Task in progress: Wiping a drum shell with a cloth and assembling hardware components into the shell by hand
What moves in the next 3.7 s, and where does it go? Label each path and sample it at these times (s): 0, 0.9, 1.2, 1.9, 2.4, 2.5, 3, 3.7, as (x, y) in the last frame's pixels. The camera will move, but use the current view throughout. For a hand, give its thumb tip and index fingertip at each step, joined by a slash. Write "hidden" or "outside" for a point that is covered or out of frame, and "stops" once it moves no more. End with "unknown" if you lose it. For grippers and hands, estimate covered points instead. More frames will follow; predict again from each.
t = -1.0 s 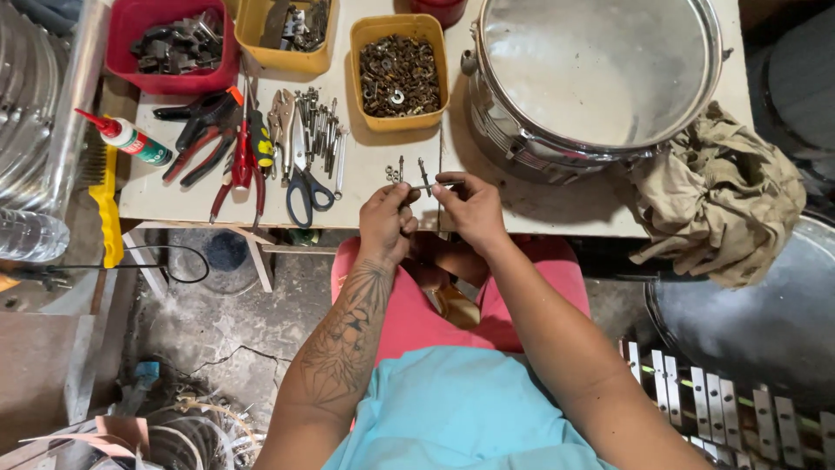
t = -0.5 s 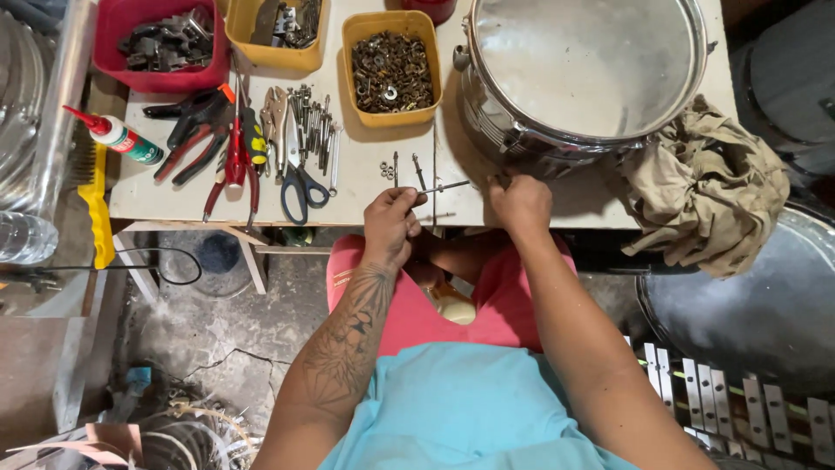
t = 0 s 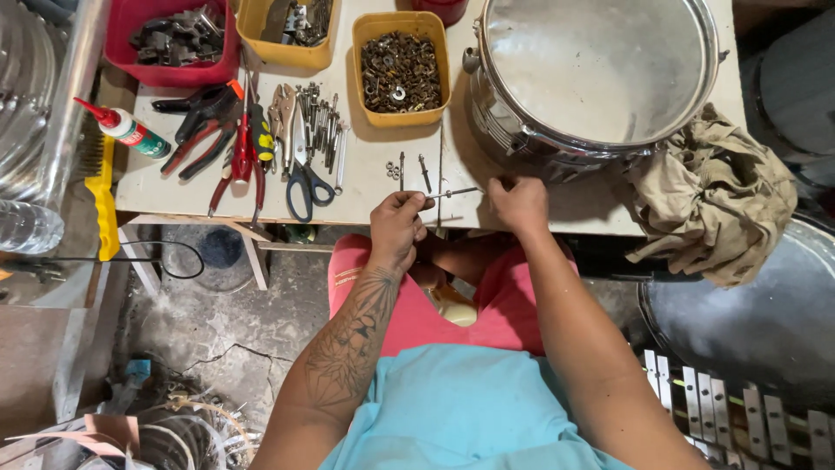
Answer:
metal tension rod with washer: (450, 193) (484, 175) (495, 141) hidden hidden hidden hidden hidden
left hand: (422, 193)/(420, 194) (476, 166)/(472, 161) (489, 139)/(485, 133) (552, 101)/(538, 109) (549, 110)/(542, 113) (550, 110)/(544, 113) (562, 116)/(534, 107) (546, 122)/(522, 115)
right hand: (491, 179)/(502, 189) (502, 150)/(497, 162) (507, 132)/(493, 131) (617, 193)/(613, 191) (701, 178)/(731, 167) (701, 180)/(732, 168) (706, 173)/(736, 168) (709, 171)/(735, 169)

